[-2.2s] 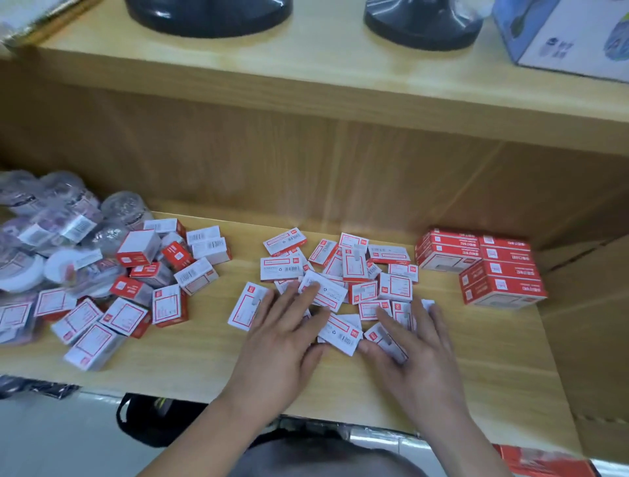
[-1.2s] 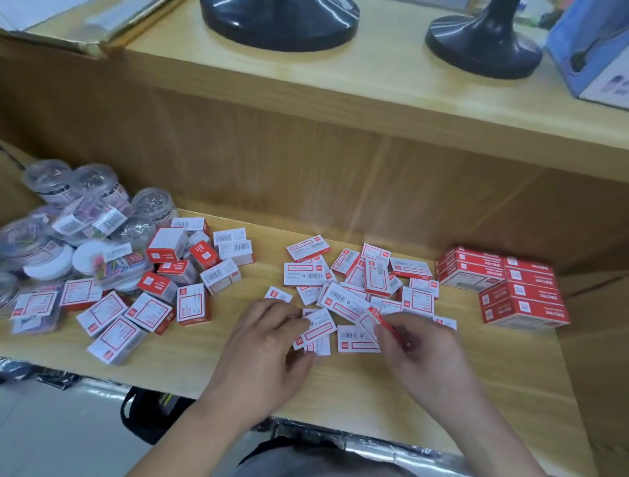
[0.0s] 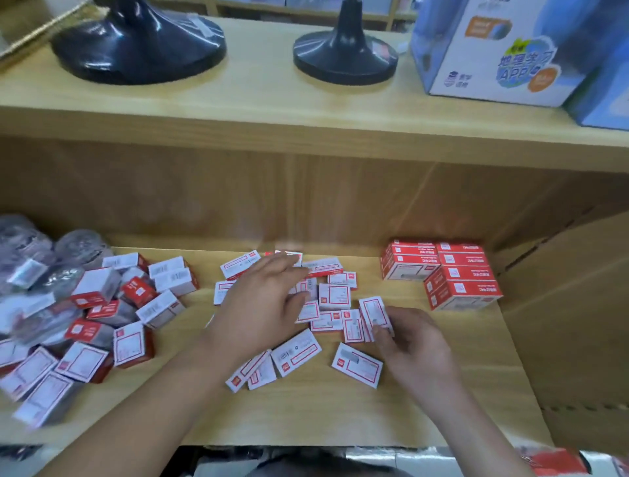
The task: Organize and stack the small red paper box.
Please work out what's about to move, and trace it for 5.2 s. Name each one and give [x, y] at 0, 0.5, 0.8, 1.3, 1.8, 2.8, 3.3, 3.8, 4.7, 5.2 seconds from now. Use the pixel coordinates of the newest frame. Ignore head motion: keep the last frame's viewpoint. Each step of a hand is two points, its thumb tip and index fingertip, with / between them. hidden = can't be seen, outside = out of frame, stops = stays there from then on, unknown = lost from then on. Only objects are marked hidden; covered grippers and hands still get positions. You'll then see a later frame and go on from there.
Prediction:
small red and white staple box: [374, 317] [372, 314] [376, 322] [402, 310] [379, 290] [362, 256] stops
small red and white staple box: [354, 326] [354, 326] [354, 326] [354, 326] [354, 326] [354, 326] [381, 333] [392, 336] [353, 300] [368, 294]
small red and white staple box: [322, 267] [322, 267] [322, 267] hidden hidden hidden [342, 281] [341, 293] [330, 323] [325, 339]
left hand: [301, 296]/[302, 273] [281, 378]/[272, 331] [293, 352]/[286, 327] [369, 315]/[365, 289] [363, 287]/[364, 266] [348, 252]/[337, 260] [333, 290]/[336, 279] [320, 286]/[325, 289] [342, 324]/[356, 296] [318, 328]/[308, 302]
right hand: [377, 330]/[371, 317] [362, 338]/[371, 309] [377, 341]/[374, 321] [405, 334]/[405, 309] [385, 316]/[387, 273] [400, 321]/[398, 319] [371, 346]/[381, 310] [388, 344]/[400, 326] [364, 302]/[357, 278] [379, 295]/[383, 286]

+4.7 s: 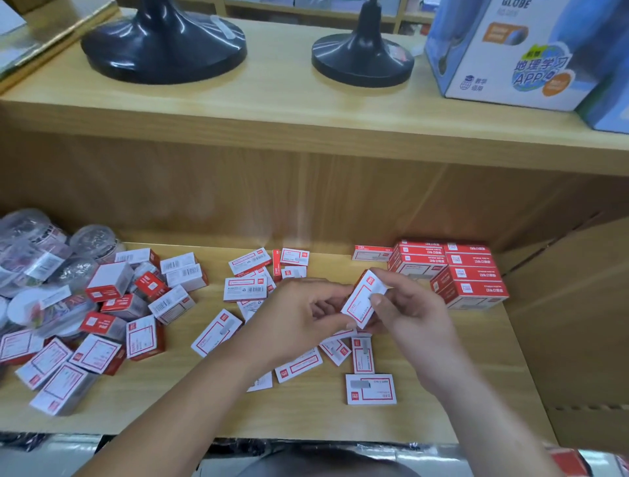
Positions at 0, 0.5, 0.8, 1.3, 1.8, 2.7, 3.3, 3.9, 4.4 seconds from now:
small red and white staple box: [364, 298] [379, 293] [378, 296] [378, 316] [383, 329] [365, 295] [372, 265] stops
small red and white staple box: [341, 319] [337, 335] [339, 358] [344, 359] [340, 346] [371, 282] [373, 258] stops
left hand: [353, 321]/[367, 294] [328, 325]/[317, 300] [345, 348]/[344, 318] [341, 356]/[361, 330] [344, 354]/[352, 320] [350, 295]/[345, 265] [361, 268]/[361, 254] [363, 260]/[347, 268] [361, 325]/[346, 314]
right hand: [373, 300]/[367, 276] [388, 294]/[392, 285] [389, 298]/[390, 292] [390, 322]/[391, 312] [398, 335]/[399, 326] [378, 302]/[384, 282] [399, 289]/[397, 291] [384, 296]/[387, 292] [380, 321]/[381, 307]

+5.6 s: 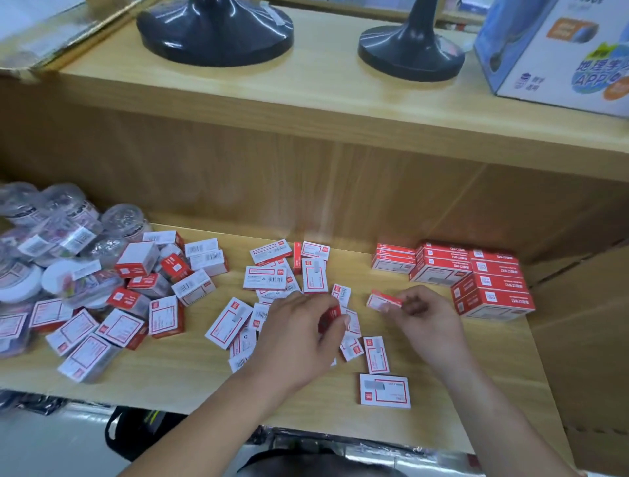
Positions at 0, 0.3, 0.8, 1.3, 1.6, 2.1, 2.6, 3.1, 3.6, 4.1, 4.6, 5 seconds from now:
tiny red and white staple box: [384, 301] [399, 288] [394, 291] [409, 293] [428, 300] [417, 298] [397, 289] [397, 283] [376, 283] [368, 291] [371, 282] [372, 281]
thick red and white paper box: [344, 321] [371, 319] stops
small red and white staple box: [314, 275] [314, 275] [321, 269] [368, 277] [391, 267] stops
tiny red and white staple box: [340, 295] [340, 295] [340, 295] [340, 295] [340, 295] [340, 295] [341, 292] [356, 285] [343, 288] [364, 281] [361, 276] [339, 272]
left hand: [345, 317]/[339, 309] [358, 294]/[353, 296] [319, 281]/[309, 263] [353, 278]/[353, 271] [377, 267]/[362, 268] [351, 263]/[360, 263] [351, 303]/[338, 282] [352, 306]/[351, 289] [341, 300]/[336, 277] [356, 289]/[363, 276] [358, 298]/[355, 265] [339, 285]/[331, 272]
right hand: [381, 307]/[394, 307] [399, 293]/[412, 300] [402, 292]/[406, 293] [420, 295]/[422, 295] [436, 304]/[442, 302] [433, 297]/[430, 294] [409, 291]/[407, 278] [408, 293]/[410, 280] [390, 287]/[390, 274] [379, 287]/[375, 275] [384, 281]/[377, 265] [381, 291]/[381, 270]

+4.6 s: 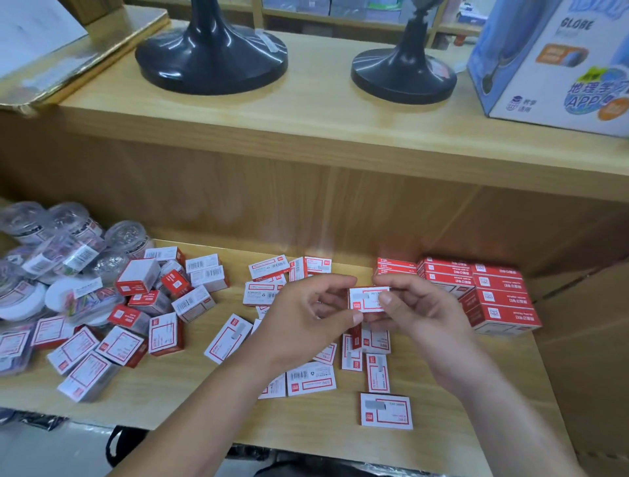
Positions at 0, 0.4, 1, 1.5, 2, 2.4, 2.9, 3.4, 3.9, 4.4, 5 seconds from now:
tiny red and white staple box: [370, 299] [371, 298] [371, 297] [372, 304] [368, 294] [362, 271] stops
thick red and white paper box: [372, 338] [372, 338] [372, 338] [372, 338] [372, 338] [372, 338] [372, 338] [372, 338] [376, 332] [261, 326] [183, 366]
tiny red and white staple box: [360, 294] [338, 289] [350, 299] [365, 299] [364, 282] [363, 263] stops
left hand: [356, 316]/[353, 281] [338, 302]/[329, 289] [341, 294]/[364, 270] [355, 298]/[359, 295] [357, 296]/[364, 273] [352, 276]/[363, 261] [349, 273]/[336, 279] [334, 288]/[336, 287] [367, 348]/[366, 315] [267, 345]/[247, 332] [193, 391]/[169, 360]
right hand: [383, 298]/[375, 282] [380, 308]/[380, 286] [369, 307]/[370, 283] [377, 306]/[369, 276] [381, 291]/[373, 271] [399, 293]/[393, 295] [394, 312]/[390, 314] [390, 327]/[387, 312] [379, 347]/[382, 330] [318, 318]/[318, 315] [281, 349]/[286, 319]

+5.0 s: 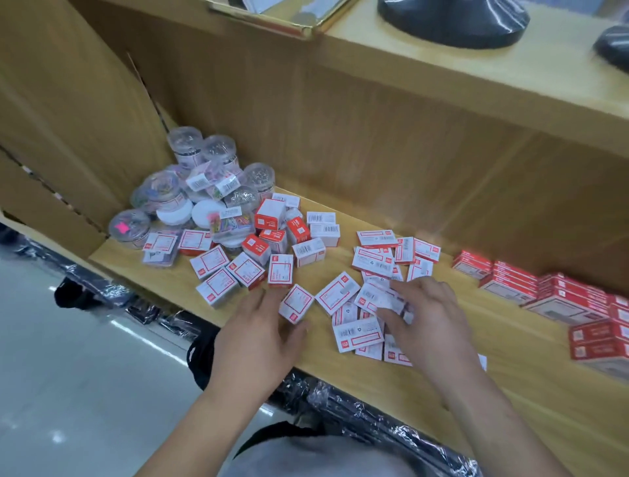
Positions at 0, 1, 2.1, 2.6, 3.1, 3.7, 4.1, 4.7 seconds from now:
small red and white staple box: [358, 334] [431, 282] [515, 295] stops
small red and white staple box: [379, 300] [471, 300] [549, 332] [539, 324] [515, 309] [505, 318] [503, 310] [504, 302]
left hand: [306, 326]/[291, 293] [416, 280]/[427, 269] [500, 288]/[481, 290] [525, 333]/[530, 313] [500, 306]/[506, 297] [501, 316]/[508, 308] [492, 306]/[502, 297] [494, 295]/[480, 295]
right hand: [382, 317]/[393, 291] [485, 301]/[493, 288] [564, 338]/[577, 331] [574, 315]/[568, 312] [539, 317]/[538, 313] [518, 329]/[513, 311] [507, 322]/[518, 330] [518, 315]/[525, 324]

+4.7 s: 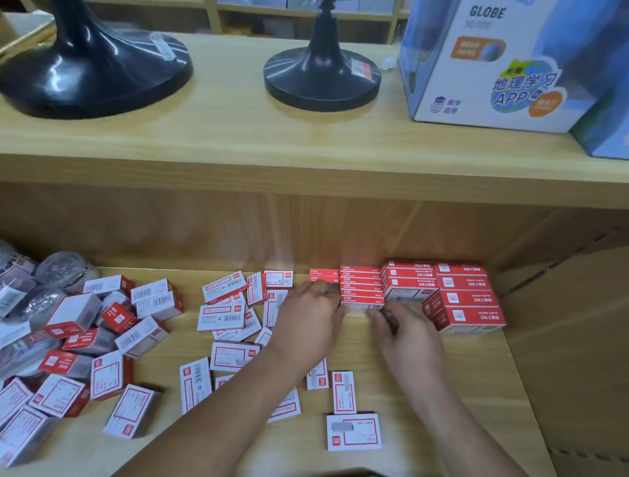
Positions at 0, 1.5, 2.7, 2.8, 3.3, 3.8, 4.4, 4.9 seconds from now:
small red and white staple box: [354, 432] [340, 365] [363, 316] [364, 313] stops
small red and white staple box: [286, 406] [286, 406] [286, 406] [286, 406] [286, 406] [286, 406] [280, 400] [283, 367]
left hand: [344, 305]/[338, 305] [332, 386]/[335, 361] [341, 316]/[332, 322] [341, 317]/[330, 324] [338, 313]/[332, 320] [285, 344]/[289, 344] [268, 436]/[258, 402] [260, 406]/[247, 370]
right hand: [375, 313]/[382, 319] [347, 375]/[339, 357] [377, 325]/[374, 321] [375, 322]/[374, 318] [374, 318]/[377, 321] [359, 361]/[365, 357] [304, 395]/[301, 363] [281, 380]/[283, 369]

